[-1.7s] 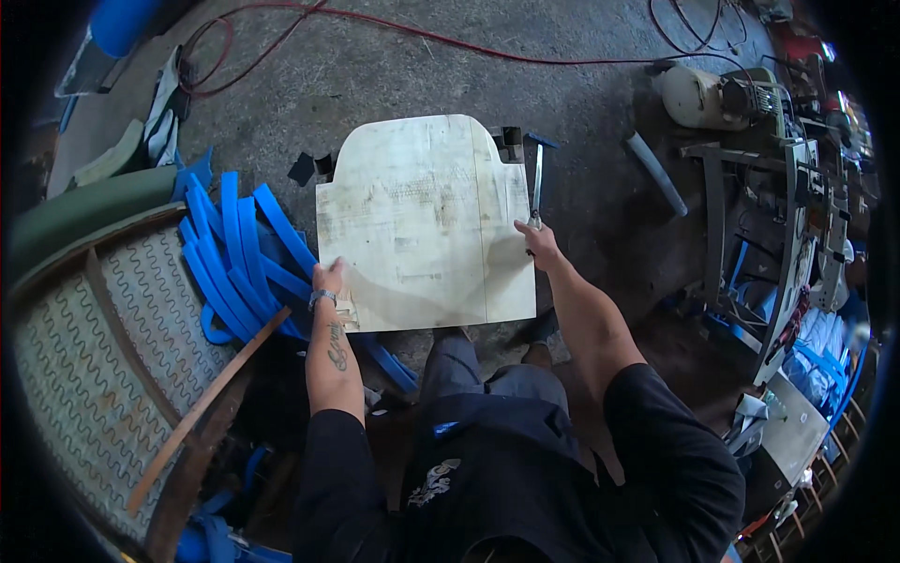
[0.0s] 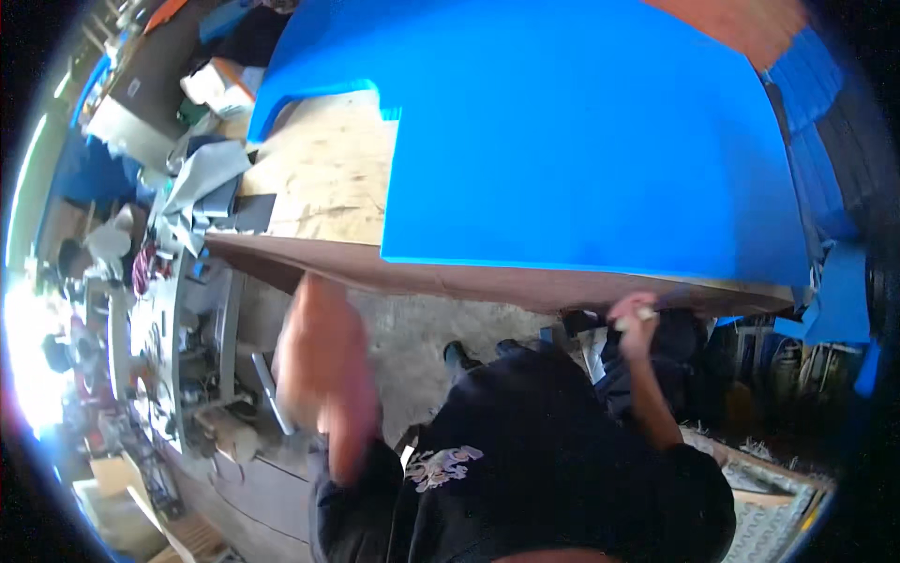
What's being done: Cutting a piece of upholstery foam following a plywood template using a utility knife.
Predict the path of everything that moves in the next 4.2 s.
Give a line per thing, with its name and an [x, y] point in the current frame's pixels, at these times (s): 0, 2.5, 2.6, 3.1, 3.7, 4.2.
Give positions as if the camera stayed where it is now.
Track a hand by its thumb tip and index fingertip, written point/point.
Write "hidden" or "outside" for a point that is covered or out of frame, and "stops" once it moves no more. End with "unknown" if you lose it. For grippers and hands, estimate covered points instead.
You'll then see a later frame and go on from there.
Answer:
long-bladed knife: [636, 317] [726, 414] [721, 429] [679, 463] [665, 458] hidden
large blue foam sheet: [548, 141] [644, 340] [629, 354] [556, 373] [583, 338] [575, 312]
left hand: [351, 316]/[349, 288] [512, 422]/[492, 416] [501, 433]/[482, 428] [427, 444]/[415, 434] [436, 442]/[427, 429] [494, 496]/[479, 481]
right hand: [628, 305]/[626, 304] [715, 411]/[726, 401] [709, 423]/[721, 414] [658, 464]/[669, 453] [657, 452]/[653, 448] [642, 452]/[653, 444]

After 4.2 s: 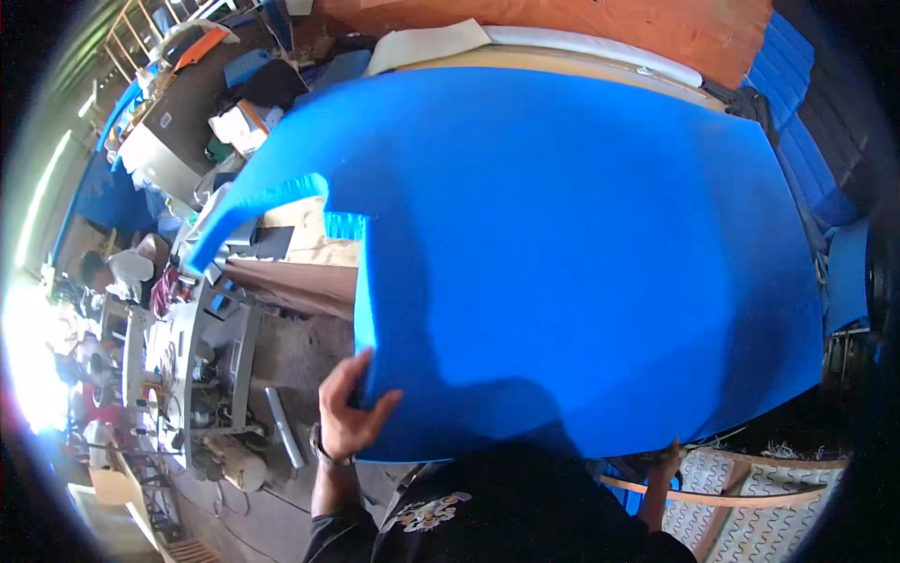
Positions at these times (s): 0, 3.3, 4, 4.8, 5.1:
long-bladed knife: hidden [628, 187] [601, 158] [588, 152] [586, 153]
large blue foam sheet: [541, 253] [555, 178] stops
left hand: [395, 390]/[371, 350] [419, 178]/[400, 151] unknown
right hand: [665, 450]/[678, 439] [619, 207]/[610, 206] [596, 175]/[603, 161] [586, 172]/[591, 159] [585, 173]/[589, 161]

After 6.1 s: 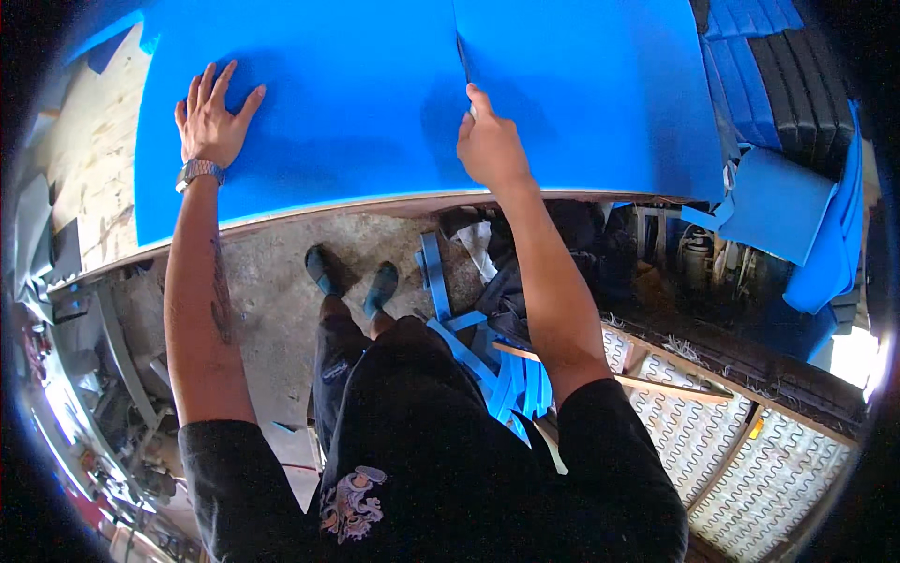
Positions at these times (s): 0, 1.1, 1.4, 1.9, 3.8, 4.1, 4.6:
long-bladed knife: [467, 76] [495, 209] [505, 251] [563, 99] [495, 122] [508, 219] [514, 283]
left hand: [259, 91]/[230, 60] [280, 102]/[255, 67] unknown
right hand: [468, 119]/[474, 88] [494, 262]/[502, 228] [506, 302]/[512, 270] [554, 189]/[573, 144] [491, 157]/[497, 128] [502, 258]/[514, 227] [513, 330]/[517, 299]

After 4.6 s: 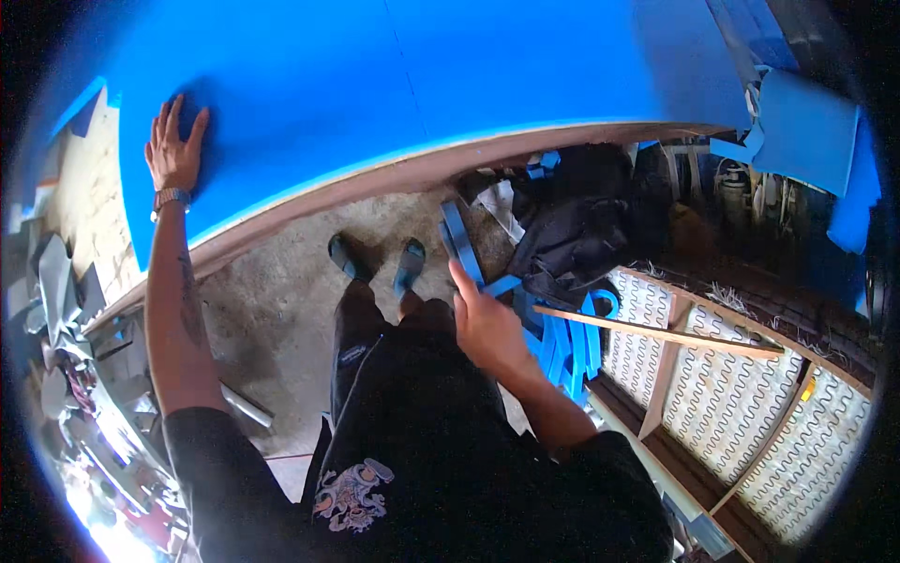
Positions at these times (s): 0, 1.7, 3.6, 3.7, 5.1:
long-bladed knife: [451, 246] outside hidden hidden hidden
right hand: [458, 305]/[459, 266] outside outside outside unknown

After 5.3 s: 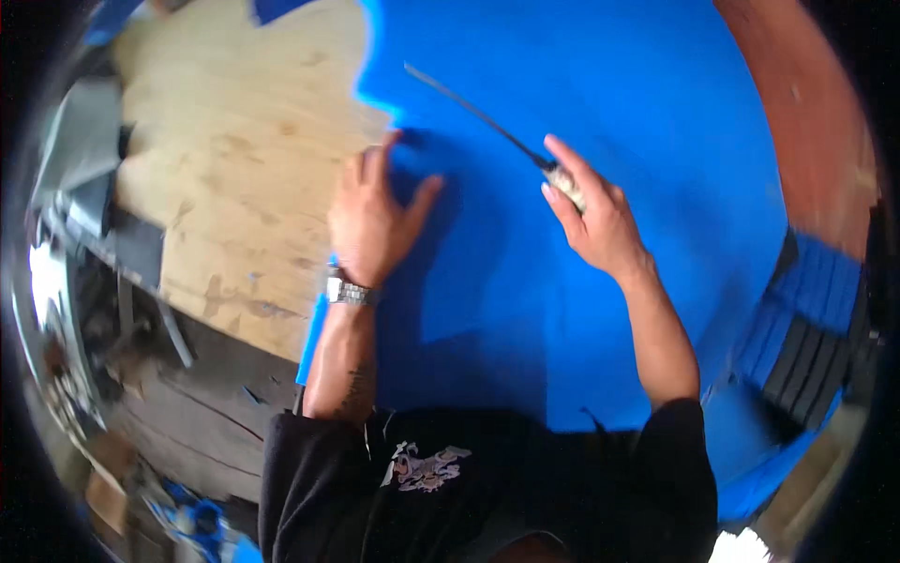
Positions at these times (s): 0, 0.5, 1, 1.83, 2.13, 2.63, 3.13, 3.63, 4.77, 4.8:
long-bladed knife: [499, 131] [624, 437] [615, 477] [560, 531] [536, 515] [555, 528] [575, 528] outside [326, 512] [324, 516]
large blue foam sheet: [577, 155] [611, 281] [616, 444] [491, 505] [474, 494] [486, 526] [480, 499] [394, 528] [381, 519] [381, 519]
left hand: [432, 180]/[392, 133] [459, 225]/[404, 174] [431, 482]/[402, 452] [370, 544]/[349, 516] [344, 508]/[337, 482] [377, 537]/[370, 518] [372, 522]/[369, 500] [344, 510]/[350, 482] [346, 501]/[348, 477] [345, 502]/[348, 477]
right hand: [553, 190]/[555, 149] [625, 426]/[621, 425] [606, 456]/[599, 457] [545, 518]/[552, 512] [541, 512]/[540, 499] [550, 522]/[550, 513] [595, 537]/[603, 534] outside [332, 522]/[331, 515] [330, 526]/[329, 519]

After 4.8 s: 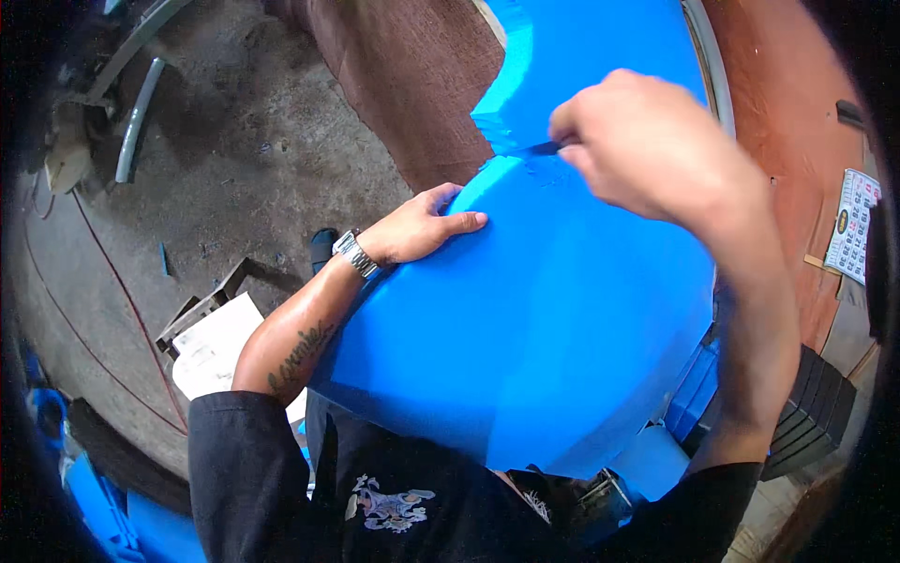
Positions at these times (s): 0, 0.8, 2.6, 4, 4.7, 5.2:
long-bladed knife: [546, 146] [545, 167] [566, 207] [574, 186] [616, 183] [707, 242]
large blue foam sheet: [570, 260] [553, 252] [543, 268] [550, 258] [556, 248] [574, 261]
left hand: [486, 220]/[472, 204] [468, 209]/[460, 199] [508, 158]/[484, 144] [514, 160]/[481, 140] [512, 160]/[482, 139] [507, 183]/[476, 154]
right hand: [584, 151]/[580, 139] [586, 174]/[581, 171] [612, 218]/[589, 202] [616, 191]/[594, 177] [642, 191]/[627, 182] [718, 273]/[715, 252]

